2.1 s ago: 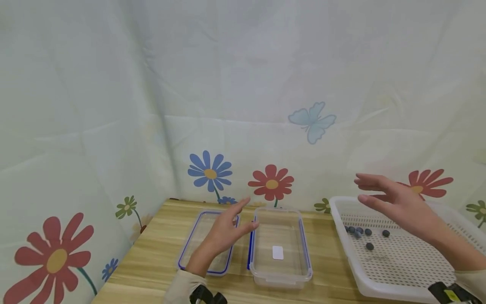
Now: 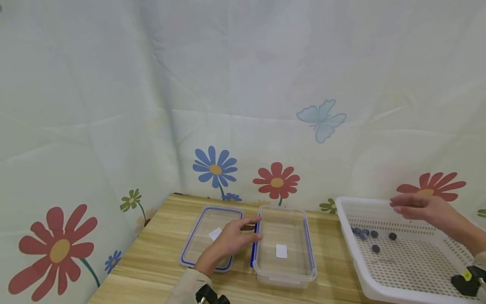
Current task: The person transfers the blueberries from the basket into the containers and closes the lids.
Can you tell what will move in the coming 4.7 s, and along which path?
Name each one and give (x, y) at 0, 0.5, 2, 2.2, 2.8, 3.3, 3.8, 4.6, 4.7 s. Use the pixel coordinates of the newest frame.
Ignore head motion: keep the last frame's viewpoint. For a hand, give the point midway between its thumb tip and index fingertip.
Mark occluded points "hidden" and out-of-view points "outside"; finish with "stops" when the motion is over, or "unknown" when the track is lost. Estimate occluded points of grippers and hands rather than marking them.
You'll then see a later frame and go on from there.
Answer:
dark blueberry: (393, 236) (393, 236) (391, 235) (391, 235) (391, 235) (391, 236) (387, 230) (375, 205) (373, 202)
right hand: (384, 203) (386, 212) (382, 232) (382, 234) (380, 235) (381, 235) (378, 230) (368, 206) (365, 202)

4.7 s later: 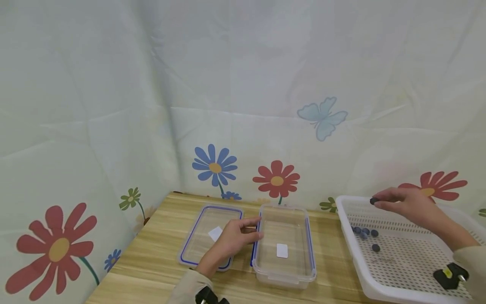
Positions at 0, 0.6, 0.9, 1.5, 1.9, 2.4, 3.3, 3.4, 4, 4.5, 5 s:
dark blueberry: (374, 201) (358, 194) (350, 195) (335, 199) (325, 207) (312, 215) (295, 232) (292, 235) (287, 245) (273, 267) (273, 267)
right hand: (366, 201) (351, 194) (344, 196) (329, 202) (318, 208) (306, 215) (288, 231) (285, 234) (280, 244) (280, 244) (284, 234)

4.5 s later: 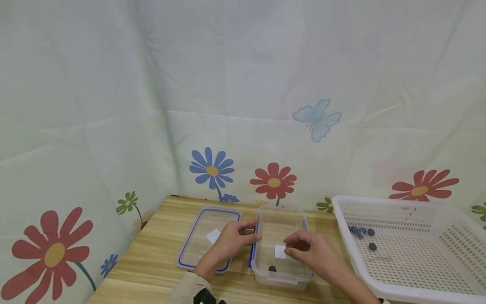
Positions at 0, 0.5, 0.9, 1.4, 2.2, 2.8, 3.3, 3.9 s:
right hand: (278, 245) (282, 234) (291, 226) (306, 217) (328, 202) (347, 189) (360, 190) (368, 199)

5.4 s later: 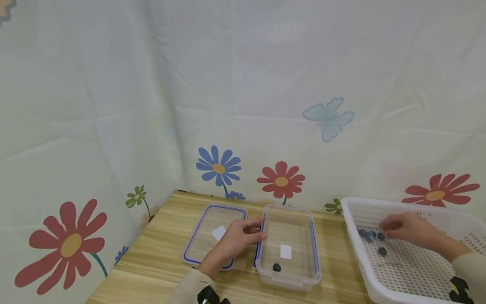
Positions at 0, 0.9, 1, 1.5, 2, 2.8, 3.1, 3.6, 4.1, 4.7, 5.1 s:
blueberry: (381, 236) (382, 232) (382, 229) (380, 210) (376, 200) (369, 190) (365, 194) (349, 207) (336, 214) (312, 226) (298, 238)
right hand: (373, 229) (371, 230) (371, 227) (372, 210) (368, 200) (363, 191) (358, 194) (343, 207) (330, 214) (305, 225) (291, 234)

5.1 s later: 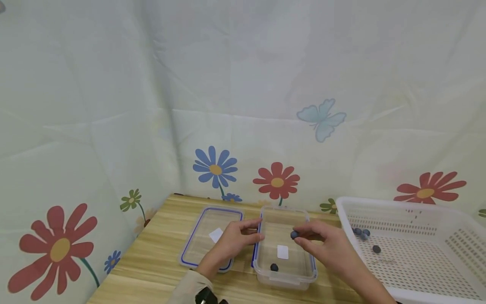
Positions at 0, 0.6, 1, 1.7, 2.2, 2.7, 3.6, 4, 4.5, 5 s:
blueberry: (295, 235) (287, 247) (286, 248) (276, 250) stops
right hand: (288, 233) (279, 245) (279, 247) (279, 247) (284, 236) (297, 221) (323, 195) (339, 186) (361, 183) (365, 190)

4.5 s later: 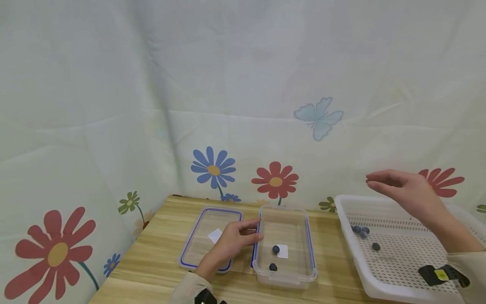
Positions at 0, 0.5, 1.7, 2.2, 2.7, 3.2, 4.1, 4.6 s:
blueberry: (365, 230) (365, 230) (365, 230) (365, 230) (366, 230) (364, 231) (362, 214) (361, 200)
right hand: (359, 181) (364, 188) (359, 215) (359, 224) (358, 228) (356, 230) (353, 214) (353, 201)

